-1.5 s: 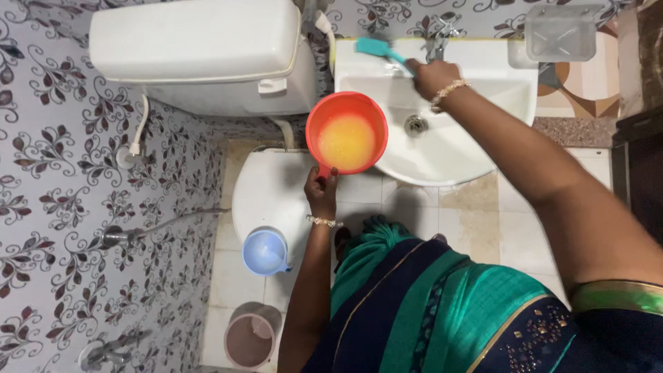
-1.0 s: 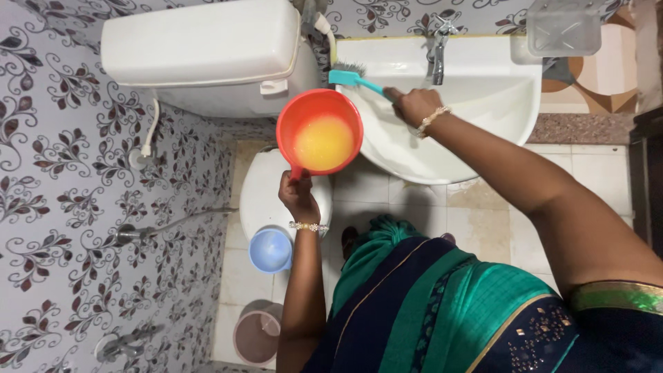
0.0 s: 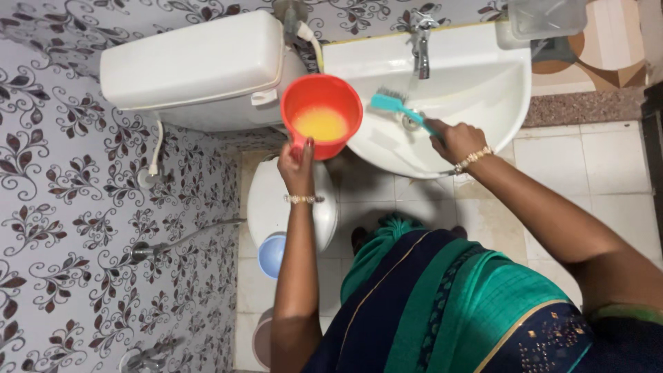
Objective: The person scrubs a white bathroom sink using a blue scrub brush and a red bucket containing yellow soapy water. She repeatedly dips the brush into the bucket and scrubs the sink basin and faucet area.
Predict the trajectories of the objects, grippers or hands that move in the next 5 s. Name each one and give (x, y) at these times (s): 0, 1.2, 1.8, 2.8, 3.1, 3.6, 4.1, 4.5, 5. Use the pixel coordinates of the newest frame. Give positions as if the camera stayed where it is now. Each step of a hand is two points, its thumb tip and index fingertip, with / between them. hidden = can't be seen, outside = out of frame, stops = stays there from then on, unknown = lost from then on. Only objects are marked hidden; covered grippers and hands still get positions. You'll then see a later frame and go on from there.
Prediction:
red plastic bucket with handle: (321, 114) (379, 60) (380, 60) (321, 120) (331, 124) stops
turquoise scrub brush: (411, 115) (469, 131) (469, 135) (408, 83) (407, 66) (388, 68) (391, 62) (371, 73) (402, 73)
left hand: (310, 139)/(304, 151) (380, 44)/(359, 44) (383, 39)/(359, 30) (304, 151)/(301, 153) (317, 157)/(313, 162) (321, 164)/(316, 175) stops
right hand: (435, 139)/(429, 121) (487, 166)/(490, 144) (488, 169)/(490, 148) (413, 118)/(415, 96) (410, 115)/(413, 85) (402, 105)/(393, 80) (405, 92)/(398, 71) (404, 105)/(392, 82) (410, 119)/(411, 87)

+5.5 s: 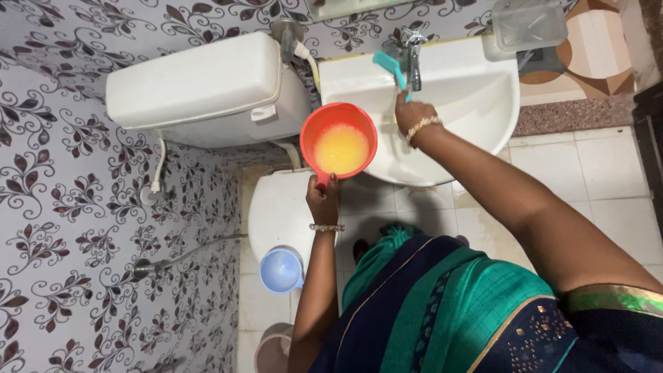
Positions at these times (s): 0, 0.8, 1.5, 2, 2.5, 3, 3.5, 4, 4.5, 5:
red plastic bucket with handle: (339, 141) (325, 153) (319, 148) (337, 141) (340, 139) (338, 141) (338, 143) (338, 143) (342, 140) (337, 145)
turquoise scrub brush: (400, 80) (402, 78) (396, 96) (448, 128) (489, 74) (508, 70) (508, 81) (477, 91) (453, 81) (449, 70)
left hand: (333, 174)/(327, 186) (317, 186)/(315, 195) (310, 183)/(309, 191) (326, 173)/(323, 178) (331, 174)/(325, 183) (332, 176)/(328, 184) (331, 176)/(327, 185) (330, 177)/(327, 184) (333, 175)/(325, 190) (330, 178)/(326, 190)
right hand: (404, 115)/(405, 92) (410, 120)/(410, 94) (414, 135)/(409, 109) (469, 163)/(464, 139) (489, 107)/(492, 87) (514, 103)/(517, 83) (496, 118)/(501, 95) (490, 126)/(489, 103) (475, 121)/(472, 100) (460, 87)/(462, 73)

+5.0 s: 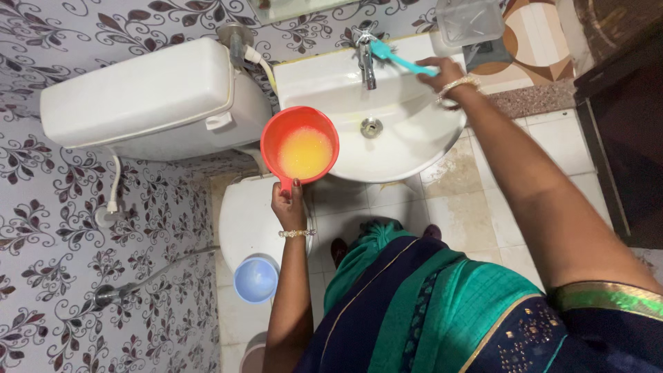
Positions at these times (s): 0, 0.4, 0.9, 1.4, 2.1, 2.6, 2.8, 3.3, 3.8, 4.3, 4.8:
red plastic bucket with handle: (299, 145) (295, 145) (299, 147) (272, 168) (261, 178) (263, 179) (262, 179) (267, 165) (271, 160) (274, 157) (264, 163)
turquoise scrub brush: (403, 62) (397, 60) (379, 131) (345, 79) (359, 84) (343, 123) (351, 100) (363, 100) (382, 94) (374, 111) (405, 100)
left hand: (295, 179)/(293, 192) (293, 180)/(291, 189) (293, 181)/(291, 193) (271, 207)/(273, 220) (262, 216)/(263, 223) (262, 217)/(264, 229) (261, 218)/(264, 228) (265, 203)/(267, 215) (267, 197)/(268, 208) (269, 198)/(268, 210) (261, 205)/(263, 215)
right hand: (415, 79)/(416, 64) (417, 69)/(418, 60) (402, 161)/(398, 140) (347, 115)/(353, 88) (365, 120)/(370, 94) (364, 140)/(353, 122) (395, 117)/(375, 104) (399, 110)/(387, 98) (420, 93)/(413, 83) (388, 111)/(386, 104) (425, 106)/(424, 101)

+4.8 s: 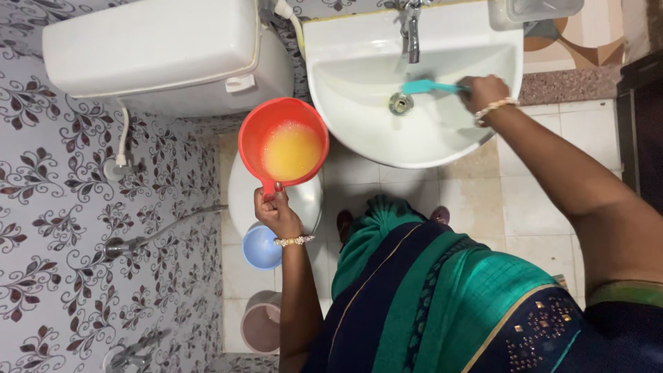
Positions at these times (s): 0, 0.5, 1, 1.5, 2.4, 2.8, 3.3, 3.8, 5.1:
red plastic bucket with handle: (283, 142) (285, 143) (284, 143) (289, 138) (281, 139) (298, 130) (306, 125) (308, 126) (315, 119)
turquoise scrub brush: (437, 86) (419, 96) (432, 89) (389, 131) (379, 124) (410, 130) (390, 129) (371, 126) (477, 128)
left hand: (277, 186)/(278, 195) (275, 184)/(276, 197) (276, 186)/(276, 198) (280, 183)/(279, 194) (273, 183)/(276, 193) (285, 173)/(283, 184) (293, 167)/(290, 179) (295, 161)/(295, 172) (309, 157)/(304, 169)
right hand: (457, 94)/(458, 89) (439, 99)/(439, 93) (453, 91)/(452, 90) (412, 136)/(413, 128) (410, 125)/(408, 120) (424, 139)/(425, 131) (407, 139)/(408, 133) (390, 138)/(391, 129) (490, 139)/(490, 133)

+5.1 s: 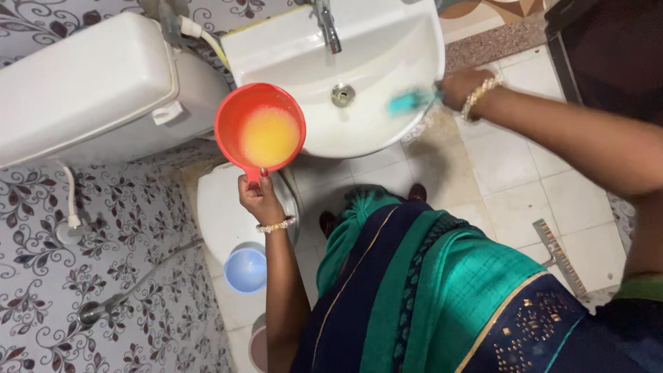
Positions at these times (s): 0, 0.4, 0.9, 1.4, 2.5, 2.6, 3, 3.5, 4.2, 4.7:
red plastic bucket with handle: (260, 127) (261, 126) (259, 127) (251, 129) (201, 158) (197, 169) (186, 185) (198, 170) (259, 135) (267, 128)
turquoise scrub brush: (425, 98) (419, 116) (453, 50) (419, 138) (323, 128) (324, 125) (351, 137) (274, 110) (345, 124) (385, 124)
left hand: (263, 167)/(262, 180) (264, 167)/(262, 178) (263, 168)/(262, 180) (251, 167)/(249, 178) (211, 205)/(211, 214) (207, 214)/(210, 226) (199, 230)/(202, 239) (209, 214)/(212, 229) (256, 174)/(255, 192) (268, 170)/(265, 185)
right hand: (439, 107)/(439, 101) (453, 111)/(452, 99) (485, 60)/(489, 49) (450, 149)/(448, 137) (351, 132)/(349, 121) (351, 126)/(348, 114) (387, 128)/(378, 116) (305, 111)/(304, 103) (370, 129)/(362, 114) (407, 134)/(401, 123)

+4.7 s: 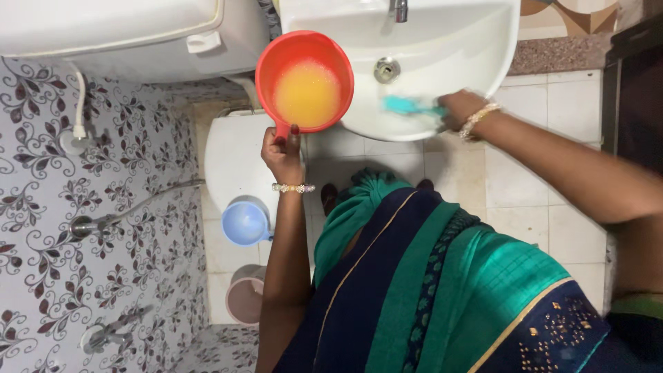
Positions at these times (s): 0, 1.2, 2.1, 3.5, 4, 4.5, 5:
turquoise scrub brush: (423, 109) (435, 123) (468, 60) (390, 62) (404, 56) (470, 56) (470, 67)
left hand: (294, 127)/(288, 143) (302, 123)/(295, 137) (303, 124)/(295, 140) (301, 126)/(295, 138) (304, 125)/(293, 140) (304, 123)/(295, 136) (301, 123)/(296, 130)
right hand: (443, 125)/(439, 112) (476, 131)/(470, 118) (482, 83)/(480, 79) (409, 69)/(407, 66) (425, 60)/(424, 59) (485, 66)/(487, 66) (479, 88)/(486, 78)

